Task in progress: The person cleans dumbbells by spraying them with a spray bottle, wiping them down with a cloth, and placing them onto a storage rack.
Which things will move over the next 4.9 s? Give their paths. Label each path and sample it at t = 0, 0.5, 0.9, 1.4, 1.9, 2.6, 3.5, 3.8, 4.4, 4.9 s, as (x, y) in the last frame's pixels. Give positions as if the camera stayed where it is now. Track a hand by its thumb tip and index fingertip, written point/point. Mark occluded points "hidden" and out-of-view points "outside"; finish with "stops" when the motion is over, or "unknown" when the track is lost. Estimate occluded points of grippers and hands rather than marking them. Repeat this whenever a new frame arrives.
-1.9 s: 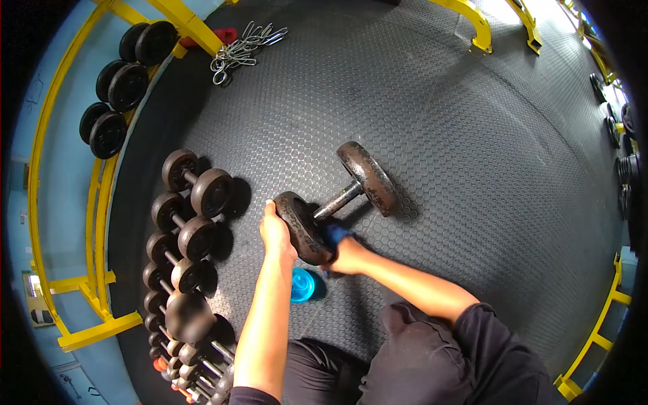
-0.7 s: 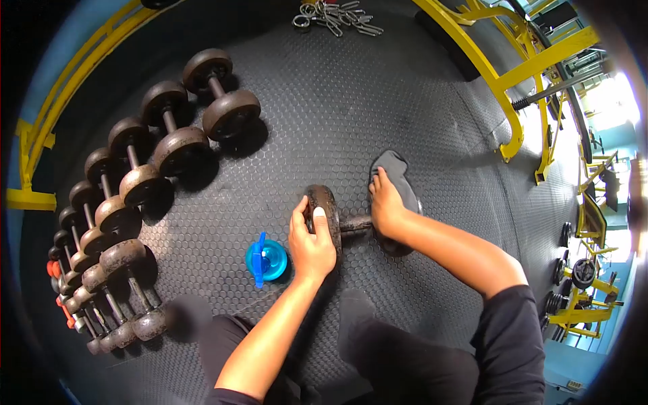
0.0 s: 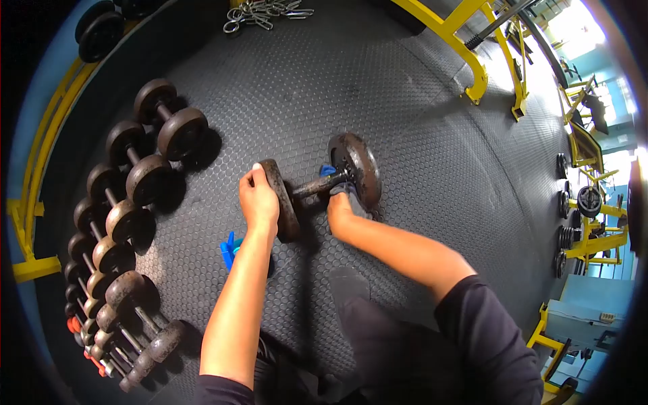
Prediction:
large worn black dumbbell: (320, 185) (314, 200) (323, 198) (324, 201) (331, 201) (321, 190) (285, 233) (174, 226) (69, 137) (50, 83)
blue and grey cloth: (342, 190) (345, 175) (337, 197) (339, 193) (326, 245) stops
left hand: (256, 165)/(260, 172) (264, 193)/(263, 187) (269, 203)/(261, 192) (266, 199)/(263, 190) (262, 197)/(259, 190) (265, 194)/(255, 189) unknown
right hand: (339, 223)/(338, 208) (315, 225)/(307, 181) (306, 215)/(293, 203) (309, 208)/(308, 203) (325, 282)/(319, 277) (309, 212)/(307, 202) (270, 259)/(283, 247) (154, 255)/(182, 243) (68, 145)/(78, 147) (54, 90)/(55, 91)

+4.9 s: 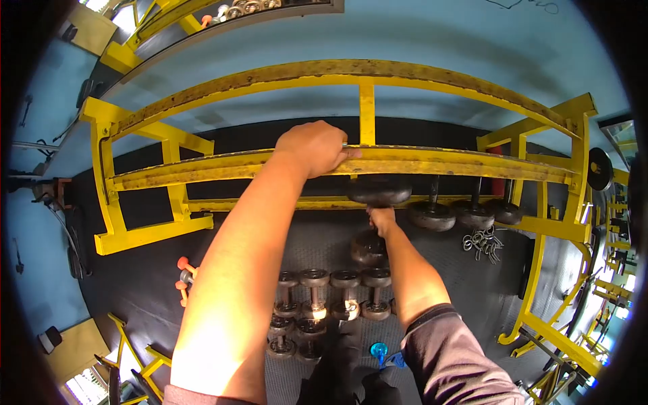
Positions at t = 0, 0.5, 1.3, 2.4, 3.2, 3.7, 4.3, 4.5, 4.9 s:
large worn black dumbbell: (376, 218) (377, 206) (376, 204) (393, 312) stops
black 16 kg dumbbell: (311, 340) (311, 340) (311, 340) (311, 340) (311, 340) (310, 341) (318, 359) (329, 369) (334, 369)
left hand: (358, 155)/(332, 153) (357, 156)/(331, 153) (358, 155)/(332, 150) (333, 370)/(327, 355) (307, 394)/(300, 383) (302, 362)/(305, 351) (312, 378)/(314, 367) (326, 370)/(326, 365) (331, 365)/(329, 365)
right hand: (367, 207)/(367, 209) (371, 172)/(374, 172) (368, 178)/(371, 186) (383, 394)/(388, 388) (337, 392)/(342, 384) (314, 361)/(312, 352) (320, 376)/(321, 365) (331, 376)/(333, 366) (346, 368)/(345, 365)

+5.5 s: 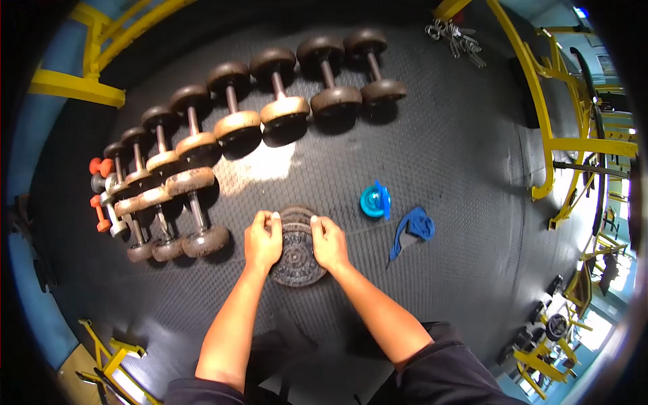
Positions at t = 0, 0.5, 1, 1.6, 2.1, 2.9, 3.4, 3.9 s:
blue and grey cloth: (415, 227) (415, 227) (415, 225) (412, 224) (374, 208) (407, 212) (426, 215) (414, 268)
blue spray bottle: (376, 201) (376, 201) (376, 201) (375, 245) (348, 321) (346, 316) (368, 246) (357, 246)
left hand: (277, 215)/(272, 219) (275, 221)/(267, 222) (380, 230)/(363, 208) (380, 242)/(379, 223) (346, 314)/(332, 305) (339, 307)/(325, 299) (376, 244)/(367, 226) (359, 307)/(356, 288)
right hand: (313, 218)/(314, 223) (325, 251)/(327, 239) (393, 255)/(406, 231) (403, 233)/(407, 227) (405, 210)/(394, 209) (441, 213)/(425, 208) (452, 229)/(440, 217) (409, 308)/(426, 273)

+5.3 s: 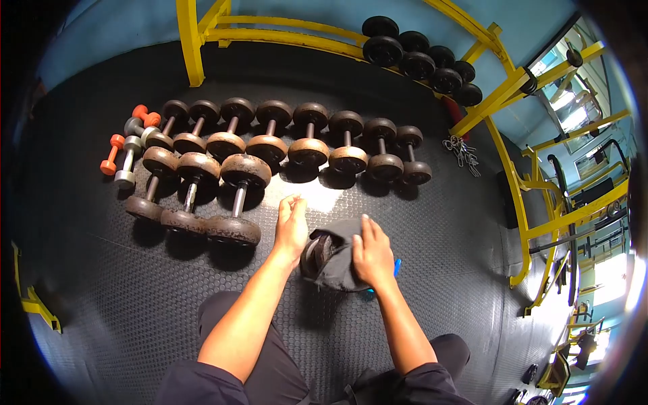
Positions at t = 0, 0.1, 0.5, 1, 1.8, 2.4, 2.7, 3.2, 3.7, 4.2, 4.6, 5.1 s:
black 16 kg dumbbell: (329, 258) (329, 258) (329, 258) (329, 258) (344, 252) (345, 249) (381, 238) (390, 241) (390, 241) (389, 244) (384, 253) (371, 295)
blue and grey cloth: (342, 256) (350, 259) (348, 236) (331, 250) (358, 271) (387, 310) (389, 303) (399, 309) (395, 285) (383, 254) (387, 265) (385, 289)
left hand: (302, 199)/(302, 198) (300, 199)/(299, 197) (298, 194)/(295, 190) (297, 191)/(294, 186) (328, 231)/(311, 219) (342, 231)/(340, 220) (394, 230)/(394, 230) (427, 230)/(422, 226) (352, 226)/(375, 214) (352, 240)/(369, 227) (348, 255)/(365, 245) (348, 315)/(350, 289)
right hand: (357, 238)/(366, 219) (375, 238)/(378, 232) (314, 233)/(327, 231) (345, 290)/(331, 273) (383, 257)/(365, 266) (391, 317)/(383, 319) (395, 313)/(388, 315) (403, 323)/(396, 325) (389, 304)/(389, 290) (353, 264)/(375, 257) (354, 283)/(374, 270) (382, 312)/(375, 283)

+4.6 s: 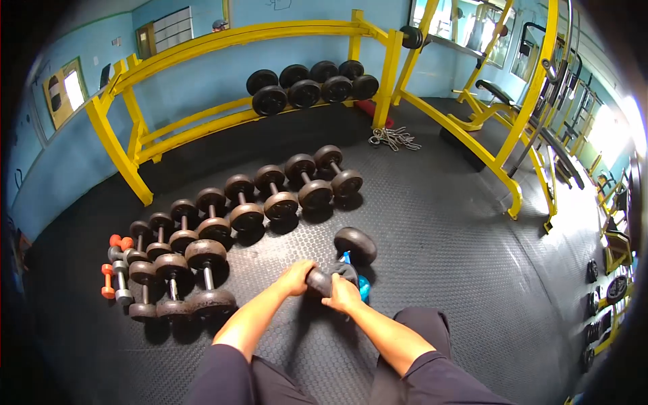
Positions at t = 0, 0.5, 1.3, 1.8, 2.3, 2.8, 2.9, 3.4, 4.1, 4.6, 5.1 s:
black 16 kg dumbbell: (340, 264) (330, 305) (308, 268) stops
blue and grey cloth: (345, 273) (339, 293) (364, 236) (366, 239) (358, 242) (344, 254) (344, 253) (341, 256) (349, 255) (363, 230) (411, 218)
blue spray bottle: (360, 289) (360, 289) (360, 289) (330, 309) (373, 316) (392, 303) (395, 307) (393, 309) (359, 322) (371, 299) (378, 275)
left hand: (308, 282)/(317, 266) (316, 329)/(311, 307) (269, 257)/(267, 258) (312, 308)/(316, 313) (351, 312)/(331, 304) (369, 299)/(352, 292) (367, 306)/(348, 294) (357, 300)/(345, 294) (329, 296)/(329, 300) (364, 286)/(351, 277) (387, 275)/(368, 258)
right hand: (324, 303)/(336, 283) (343, 314)/(328, 292) (385, 225)/(365, 223) (385, 229)/(365, 227) (370, 232)/(353, 231) (350, 243)/(336, 244) (351, 243)/(339, 244) (346, 246)/(343, 246) (353, 244)/(351, 244) (376, 225)/(360, 222) (413, 212)/(404, 211)

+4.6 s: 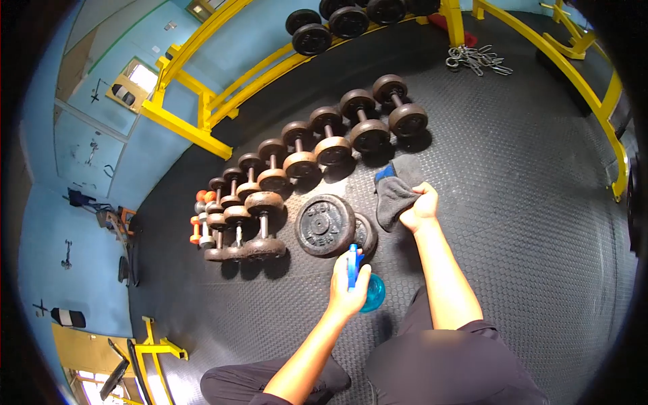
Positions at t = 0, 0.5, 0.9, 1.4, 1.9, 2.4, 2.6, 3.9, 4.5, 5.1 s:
blue and grey cloth: (397, 191) (451, 187) (425, 208) (355, 228) (329, 262) (321, 226) (311, 214) (307, 211) (303, 213) (324, 262)
blue spray bottle: (366, 287) (415, 246) (404, 245) stops
left hand: (367, 267)/(357, 253) (426, 249)/(408, 223) (391, 233)/(379, 202) (337, 249)/(334, 238) (293, 201)/(298, 193) (278, 195)/(295, 195) (268, 198)/(284, 196) (258, 193)/(271, 188) (248, 198)/(261, 194) (266, 197)/(280, 194)
right hand: (414, 187)/(397, 179) (453, 181)/(445, 175) (467, 182)/(433, 180) (383, 229)/(379, 215) (350, 256)/(351, 244) (313, 256)/(327, 226) (306, 233)/(318, 202) (295, 248)/(296, 234) (293, 223)/(302, 212) (330, 243)/(329, 244)

